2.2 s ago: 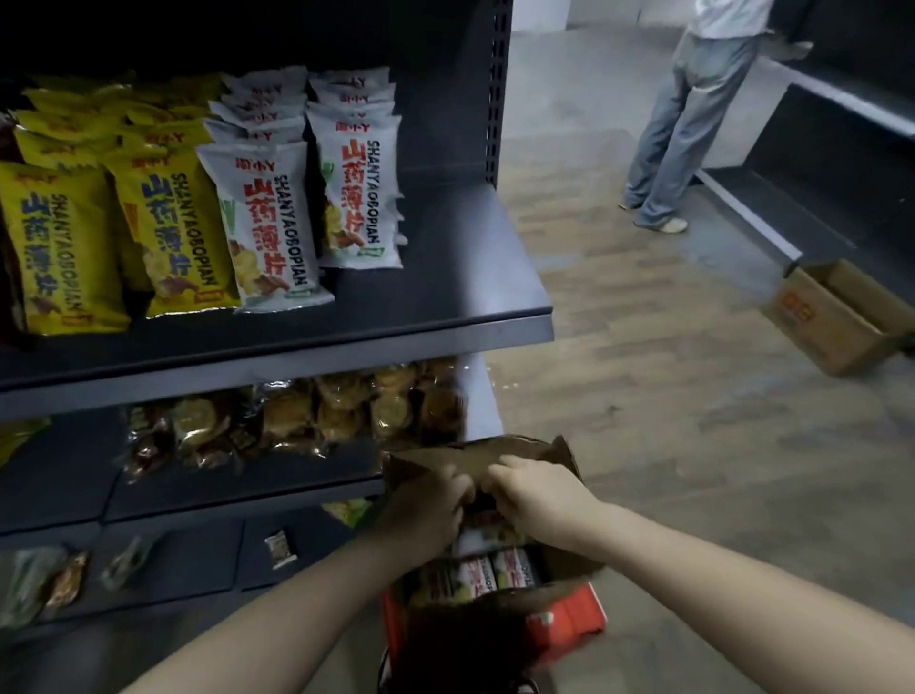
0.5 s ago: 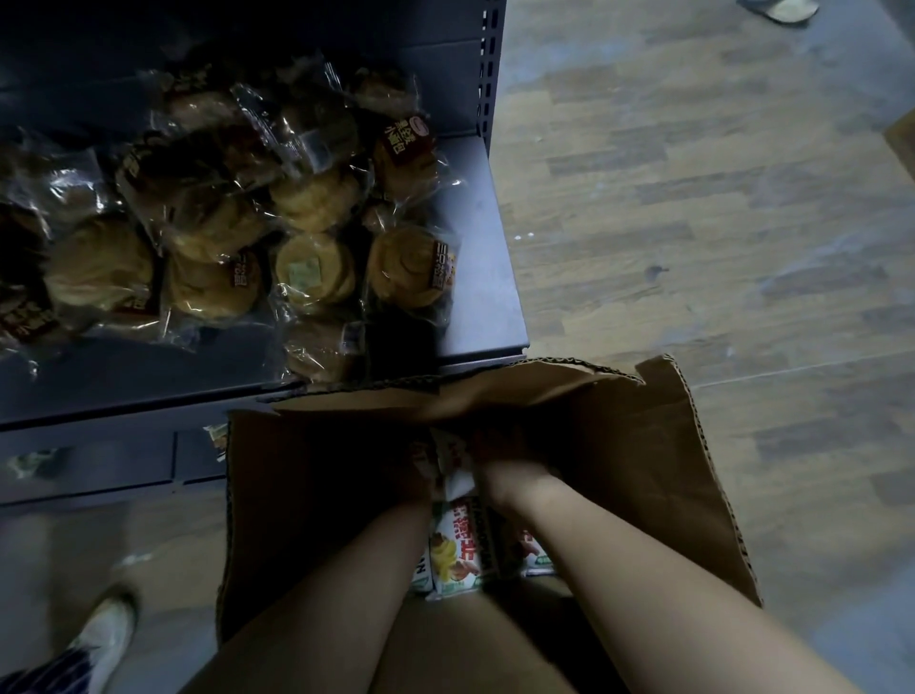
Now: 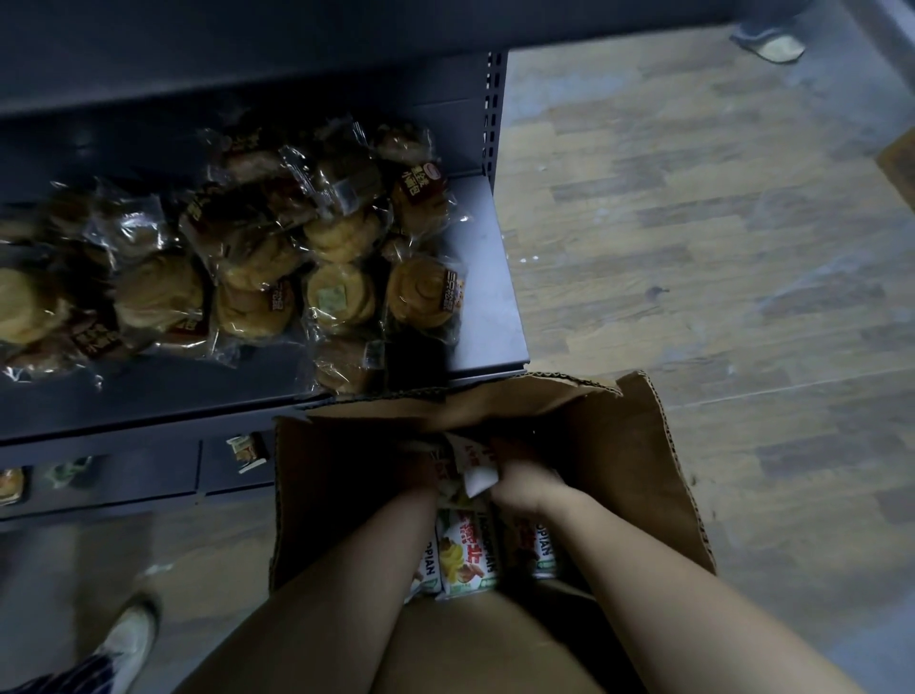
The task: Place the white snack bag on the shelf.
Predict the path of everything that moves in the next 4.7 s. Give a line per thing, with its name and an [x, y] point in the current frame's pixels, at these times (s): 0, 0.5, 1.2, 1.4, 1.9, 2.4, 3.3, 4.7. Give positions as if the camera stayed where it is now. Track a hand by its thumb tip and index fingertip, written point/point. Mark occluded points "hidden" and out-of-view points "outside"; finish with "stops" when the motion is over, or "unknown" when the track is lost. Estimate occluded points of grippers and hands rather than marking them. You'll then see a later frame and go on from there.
white snack bag: hidden [451, 502] [505, 637] hidden hidden hidden hidden outside
white snack bag: [475, 467] [507, 505] [888, 572] hidden hidden hidden hidden outside
right hand: [472, 482]/[481, 442] [489, 513]/[481, 471] unknown

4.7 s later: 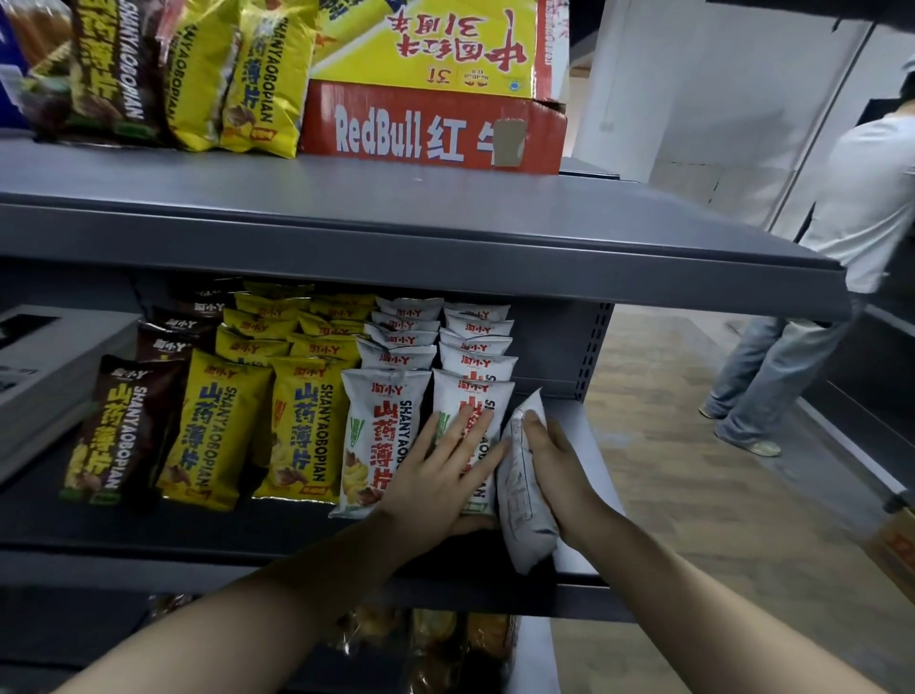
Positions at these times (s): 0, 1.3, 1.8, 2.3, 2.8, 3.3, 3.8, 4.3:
white snack bag: [525, 484] [544, 367] [545, 359] [539, 356] [529, 365] stops
left hand: [500, 513]/[493, 430] [486, 493]/[499, 426] [491, 488]/[496, 426] [487, 489]/[497, 423] [498, 519]/[523, 470] outside outside outside
right hand: [528, 412]/[514, 412] [518, 321]/[576, 323] [521, 406]/[521, 325] [519, 408]/[521, 340] [546, 475]/[559, 421] outside/[566, 691] outside outside

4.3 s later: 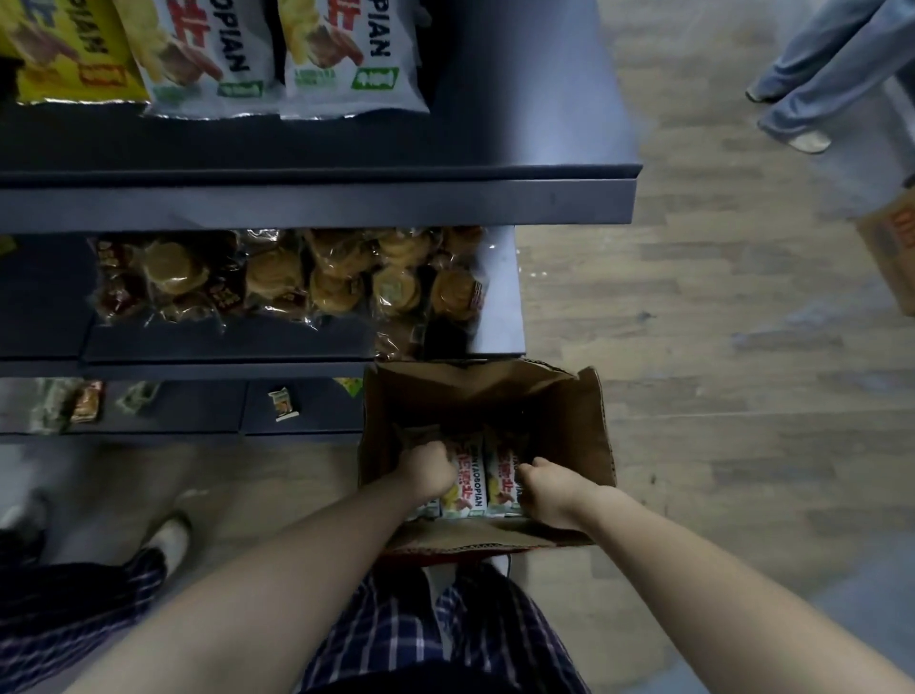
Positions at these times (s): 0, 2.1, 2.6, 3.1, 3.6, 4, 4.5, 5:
white snack bag: [503, 475] [510, 473] [511, 444] [515, 456] [534, 404] [548, 366] [533, 379] [571, 183]
white snack bag: [463, 478] hidden hidden [451, 446] [477, 411] [487, 356] [469, 368] [468, 129]
right hand: [521, 489]/[518, 466] [487, 451]/[501, 441] [492, 429]/[513, 401] [500, 437]/[507, 399] [537, 324]/[487, 377] [533, 275]/[498, 307] [486, 255]/[480, 280] outside

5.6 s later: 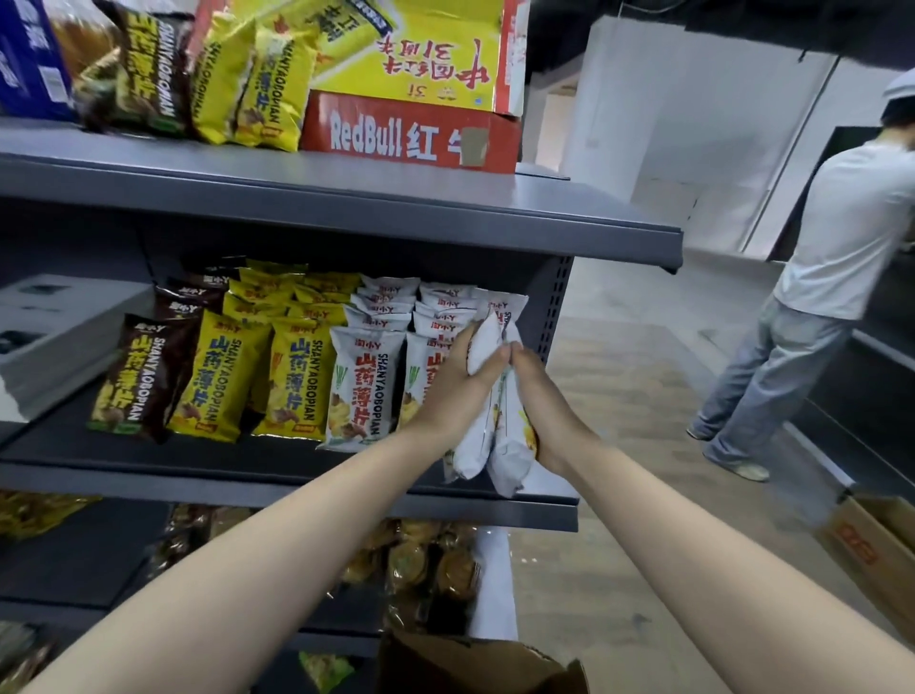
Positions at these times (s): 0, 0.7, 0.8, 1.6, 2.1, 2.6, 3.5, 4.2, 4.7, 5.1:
white snack bag: [512, 422] [499, 359] [495, 354] [498, 352] [494, 351] [495, 335] [496, 305] stops
white snack bag: [480, 401] [394, 324] [388, 323] [380, 330] [398, 335] [495, 355] [506, 355] [501, 346] stops
left hand: [507, 341]/[486, 311] [405, 273]/[391, 254] [398, 272]/[385, 253] [388, 280]/[385, 255] [416, 278]/[403, 254] [510, 306]/[496, 271] [504, 419]/[504, 354] [515, 401]/[509, 347] [507, 398]/[514, 354] [492, 395]/[504, 368]
right hand: [506, 340]/[493, 342] [490, 323]/[515, 315] [485, 319]/[510, 312] [484, 393]/[492, 324] [477, 387]/[482, 313] [493, 386]/[482, 388] [510, 394]/[499, 377] [527, 321]/[520, 307] [517, 314]/[516, 315] [503, 341]/[518, 306]

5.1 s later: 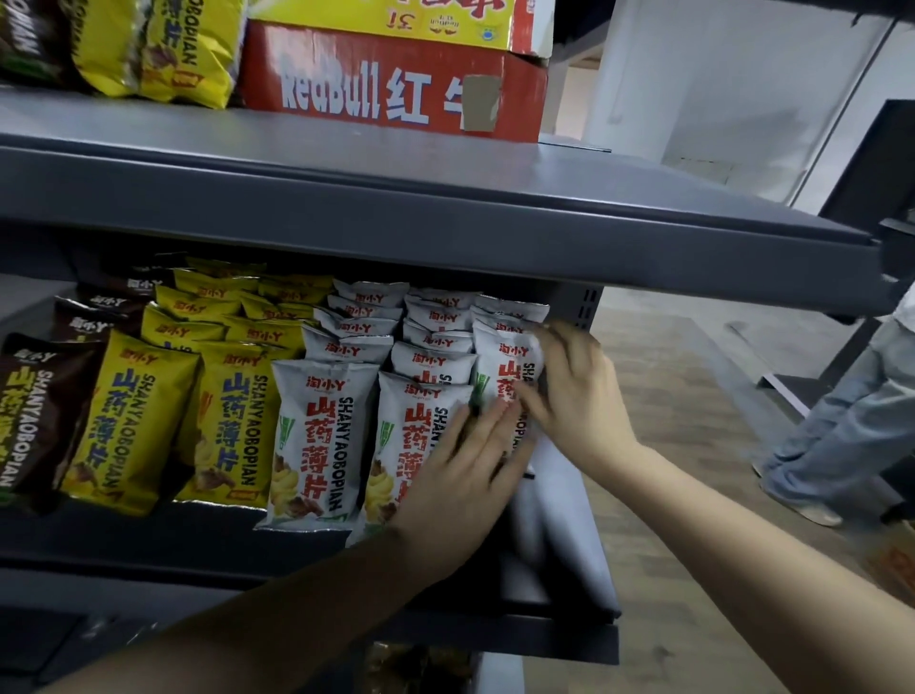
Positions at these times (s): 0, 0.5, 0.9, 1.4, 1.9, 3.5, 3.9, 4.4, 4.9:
left hand: [500, 460]/[518, 419] [440, 513]/[448, 420] [437, 525]/[456, 429] [435, 612]/[463, 583] outside outside outside outside outside
right hand: [517, 377]/[539, 328] [493, 456]/[504, 352] [481, 427]/[486, 349] [495, 499]/[513, 493] outside outside outside unknown

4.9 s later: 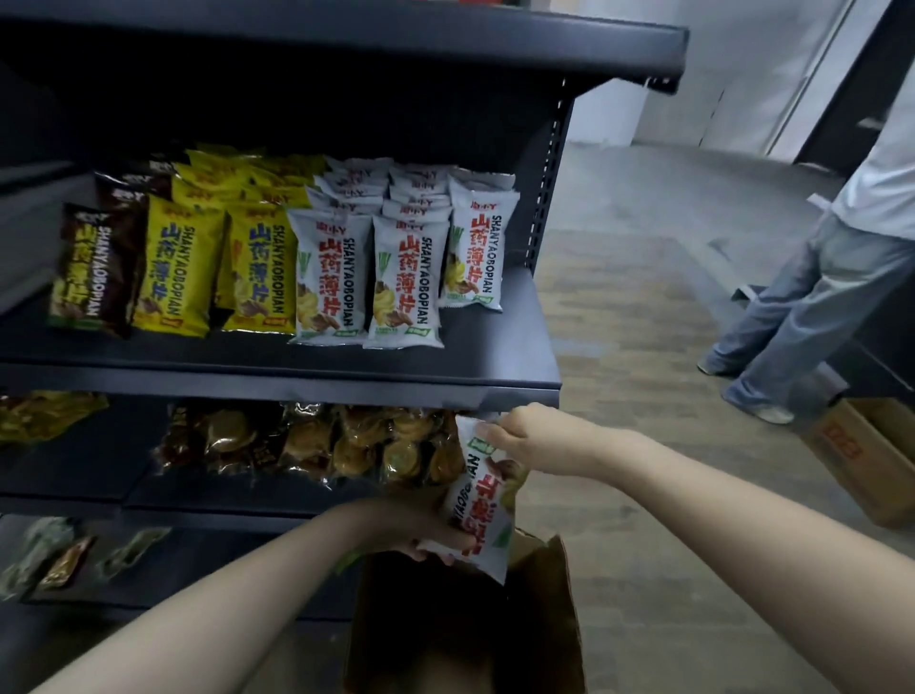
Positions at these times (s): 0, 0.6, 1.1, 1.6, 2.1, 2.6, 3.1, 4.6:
white snack bag: [483, 498] [488, 331] [487, 259] [493, 267] [460, 280] [489, 268] [488, 279] [482, 263]
left hand: [469, 547]/[476, 519] [442, 370]/[451, 376] [481, 217]/[457, 230] [501, 159]/[488, 169] [441, 208]/[436, 226] [410, 339]/[412, 233] [389, 341]/[428, 267] [334, 328]/[331, 241]
right hand: [473, 424]/[516, 452] [532, 244]/[514, 292] [535, 225]/[520, 244] [512, 177]/[495, 224] [451, 279]/[450, 257] [471, 267]/[477, 266] [461, 268]/[495, 278] [396, 342]/[393, 240]

